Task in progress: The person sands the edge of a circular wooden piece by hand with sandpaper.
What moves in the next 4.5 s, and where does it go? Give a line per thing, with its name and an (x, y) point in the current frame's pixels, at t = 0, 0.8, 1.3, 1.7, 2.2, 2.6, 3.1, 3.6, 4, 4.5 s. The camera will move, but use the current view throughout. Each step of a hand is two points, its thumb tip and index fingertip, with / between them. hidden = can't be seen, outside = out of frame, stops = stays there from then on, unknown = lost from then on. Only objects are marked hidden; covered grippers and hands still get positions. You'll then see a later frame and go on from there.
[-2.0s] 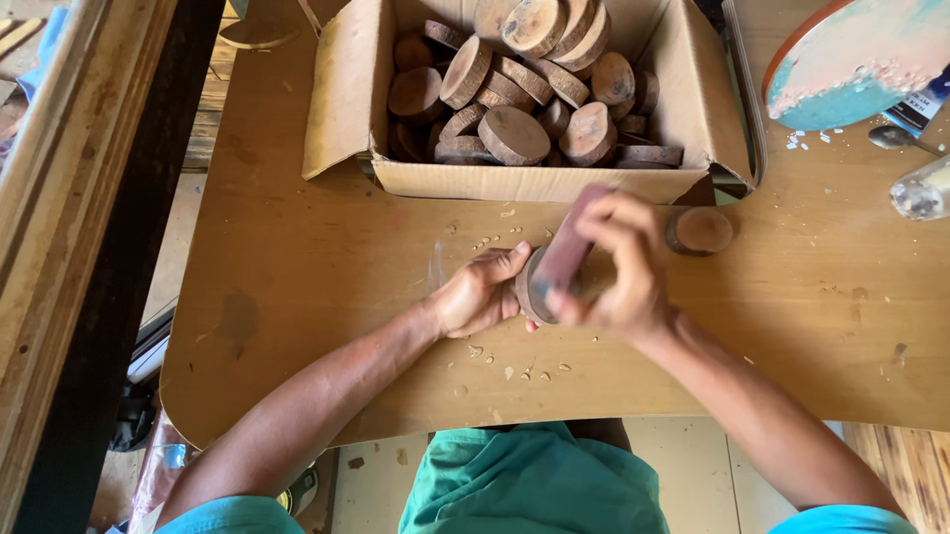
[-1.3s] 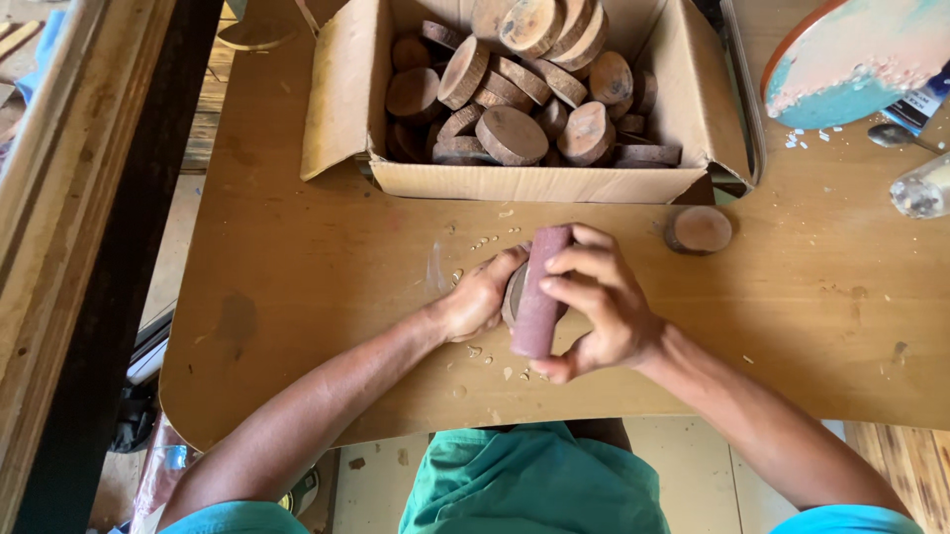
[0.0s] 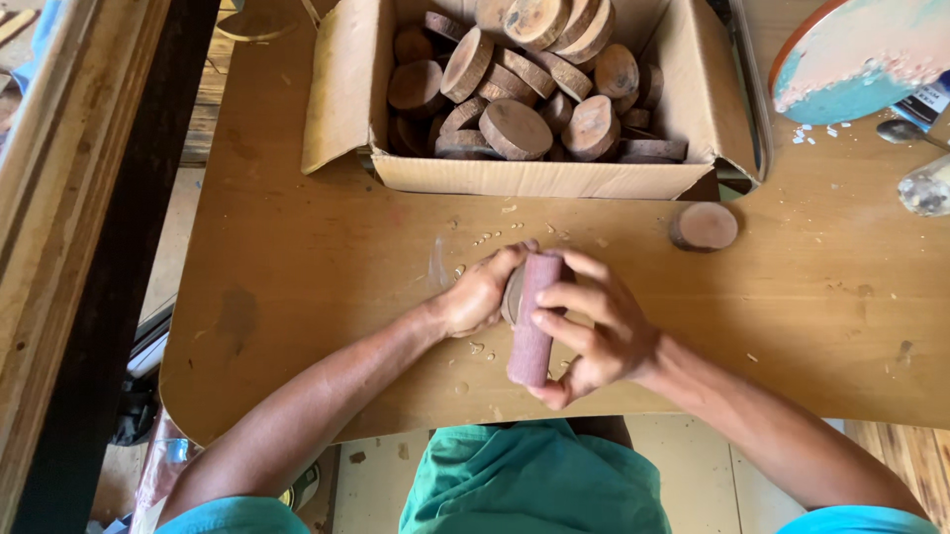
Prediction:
round wooden disc: (531, 291) (532, 288) (521, 263) (523, 243) (527, 237) (536, 242) (535, 256) (539, 267) (547, 276) (550, 278)
maroon sandpaper roll: (536, 319) (559, 293) (664, 182) (651, 194) (638, 201) (617, 220) (609, 222) (562, 264) (555, 259) (561, 246)
left hand: (530, 243)/(542, 275) (527, 238)/(544, 271) (499, 225)/(554, 236) (540, 274)/(533, 200) (525, 278)/(530, 192) (542, 277)/(530, 204) (544, 284)/(534, 211) (548, 309)/(547, 221) (540, 321)/(551, 238) (540, 320)/(541, 244)
right hand: (526, 393)/(533, 318) (548, 375)/(561, 293) (629, 225)/(685, 163) (612, 236)/(670, 170) (611, 242)/(657, 177) (599, 268)/(632, 195) (591, 269)/(626, 196) (537, 328)/(566, 249) (530, 320)/(561, 243) (526, 302)/(571, 233)

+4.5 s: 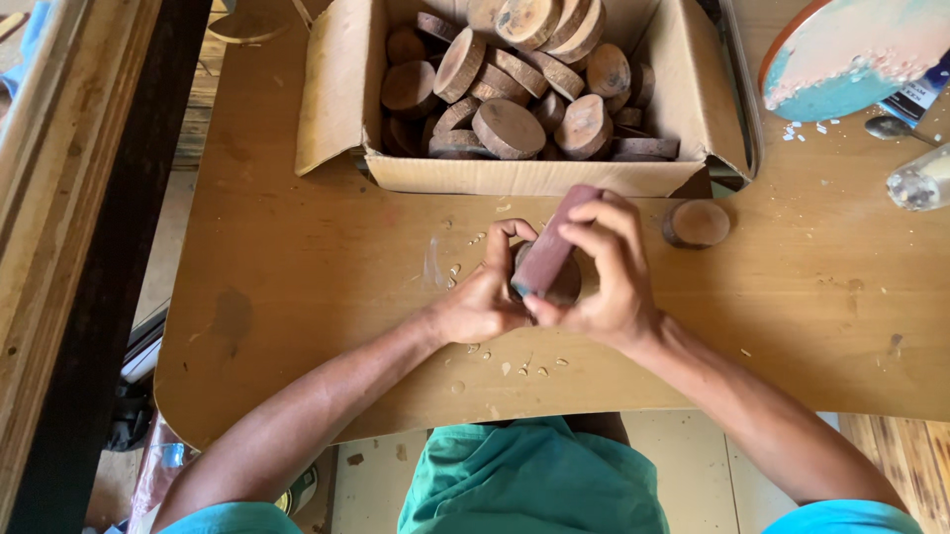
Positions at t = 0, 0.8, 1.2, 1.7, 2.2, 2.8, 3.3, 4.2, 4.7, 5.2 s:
maroon sandpaper roll: (555, 242) (563, 243) (563, 238) (550, 257) (556, 252) (589, 203) (575, 219) (581, 220) (554, 244) (555, 238)
right hand: (521, 298)/(565, 229) (536, 304)/(571, 233) (536, 287)/(577, 226) (527, 318)/(556, 247) (534, 315)/(548, 241) (556, 246)/(591, 184) (552, 275)/(584, 208) (551, 270)/(590, 236) (523, 302)/(563, 255) (525, 291)/(565, 249)

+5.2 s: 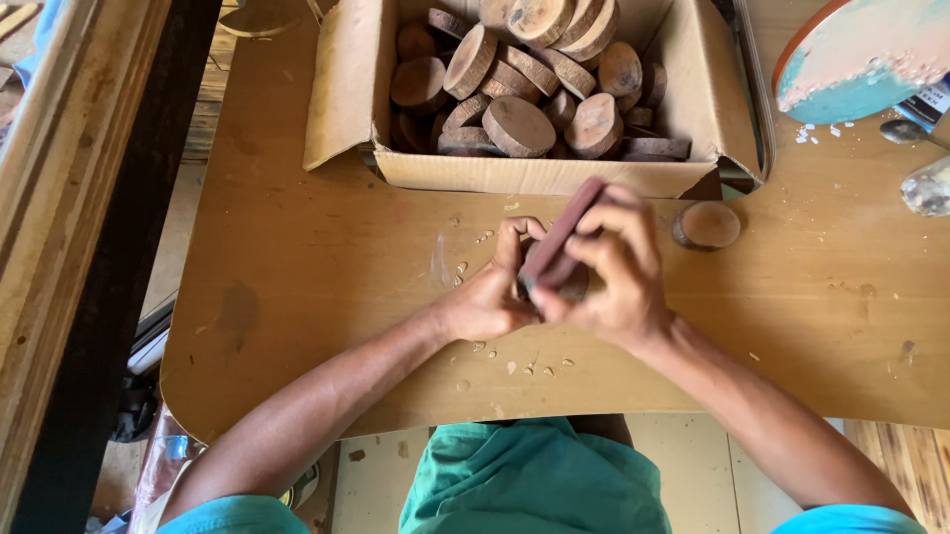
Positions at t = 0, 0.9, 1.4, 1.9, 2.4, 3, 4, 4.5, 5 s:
round wooden disc: (554, 271) (551, 268) (548, 266) (549, 266) (548, 269) (546, 256) (533, 256) stops
maroon sandpaper roll: (564, 237) (591, 217) (595, 214) (604, 211) (585, 238) (589, 233) (583, 219) (585, 215) (572, 230)
left hand: (549, 314)/(547, 246) (552, 312)/(542, 233) (549, 312)/(537, 236) (555, 314)/(541, 235) (557, 318)/(544, 235) (553, 301)/(549, 213) (500, 224)/(560, 263) (508, 222)/(559, 275) (508, 219)/(557, 269)
right hand: (533, 290)/(574, 248) (562, 269)/(601, 234) (568, 267)/(608, 230) (578, 264)/(614, 225) (562, 294)/(596, 249) (565, 291)/(599, 243) (554, 275)/(595, 228) (562, 269)/(597, 219) (548, 296)/(584, 236)

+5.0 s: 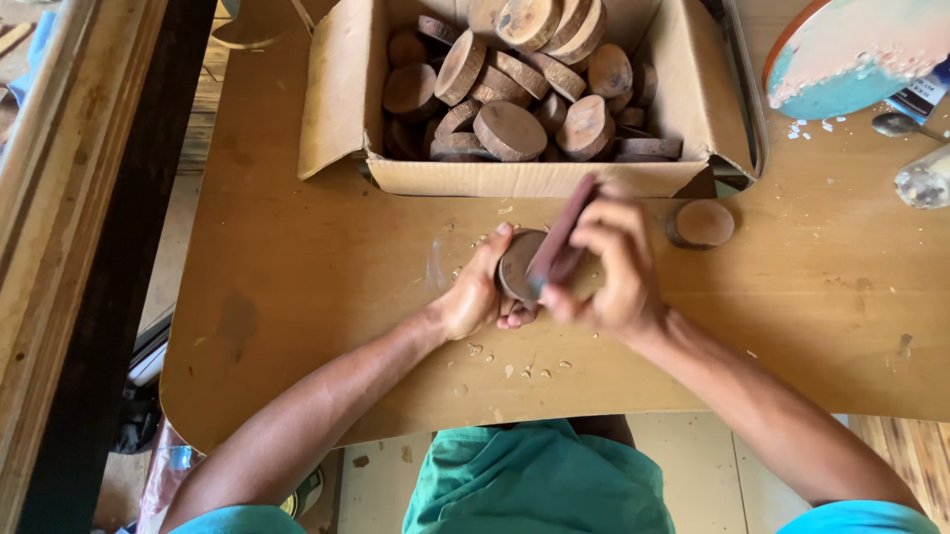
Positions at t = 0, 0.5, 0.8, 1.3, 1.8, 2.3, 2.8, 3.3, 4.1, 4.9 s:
maroon sandpaper roll: (564, 234) (545, 263) (567, 225) (572, 218) (565, 227) (541, 288) (552, 283) (543, 260) (549, 248) (528, 274)
right hand: (542, 301)/(576, 240) (534, 352)/(555, 276) (545, 295)/(578, 230) (553, 286)/(587, 228) (540, 297)/(577, 234) (534, 359)/(553, 291) (545, 360)/(561, 292) (533, 336)/(550, 268) (533, 318)/(562, 246) (523, 351)/(545, 271)

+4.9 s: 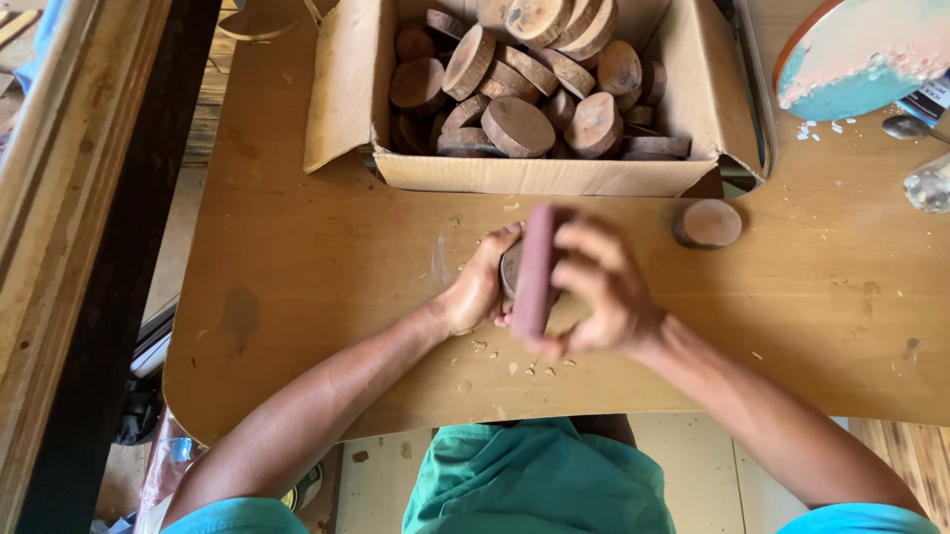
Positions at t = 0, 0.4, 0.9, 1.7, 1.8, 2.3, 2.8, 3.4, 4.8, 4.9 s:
maroon sandpaper roll: (534, 273) (522, 288) (525, 274) (517, 326) (520, 321) (532, 275) (548, 234) (577, 205) (565, 215) (549, 242)
left hand: (511, 230)/(540, 279) (511, 225)/(538, 269) (511, 221)/(549, 256) (508, 222)/(534, 283) (508, 221)/(540, 286) (505, 233)/(535, 278) (518, 231)/(549, 280) (513, 236)/(547, 286) (516, 223)/(554, 278) (521, 233)/(551, 277)
right hand: (528, 350)/(551, 271) (513, 367)/(538, 286) (514, 354)/(542, 275) (525, 401)/(531, 338) (522, 394)/(530, 326) (532, 354)/(549, 278) (529, 305)/(572, 235) (544, 267)/(597, 208) (535, 276)/(589, 215) (522, 312)/(570, 243)

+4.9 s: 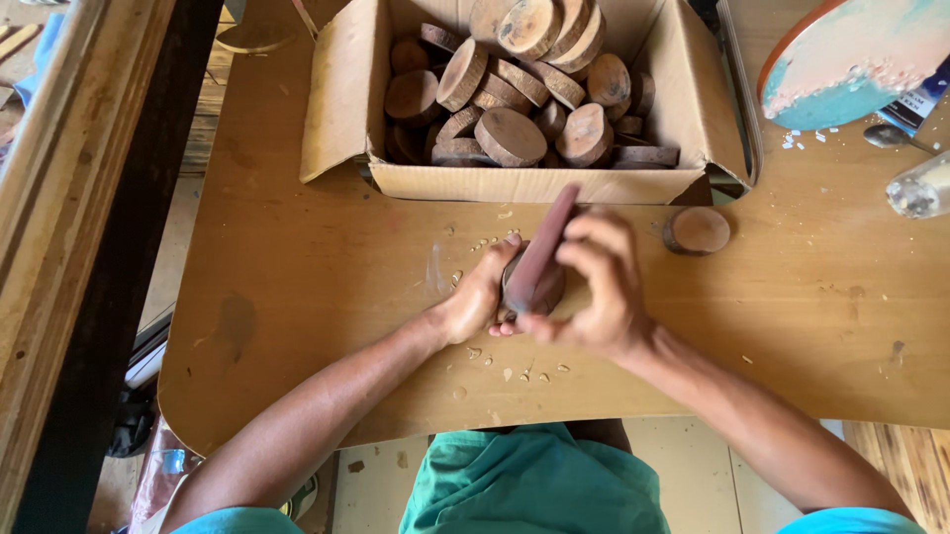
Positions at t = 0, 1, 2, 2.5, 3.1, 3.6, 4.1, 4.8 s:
maroon sandpaper roll: (542, 249) (555, 236) (561, 230) (541, 260) (543, 255) (565, 224) (576, 218) (541, 288)
right hand: (516, 319)/(563, 250) (533, 314)/(577, 240) (539, 294)/(580, 229) (522, 332)/(559, 261) (526, 330)/(564, 255) (536, 294)/(584, 231) (548, 274)/(596, 220) (519, 353)/(549, 299)

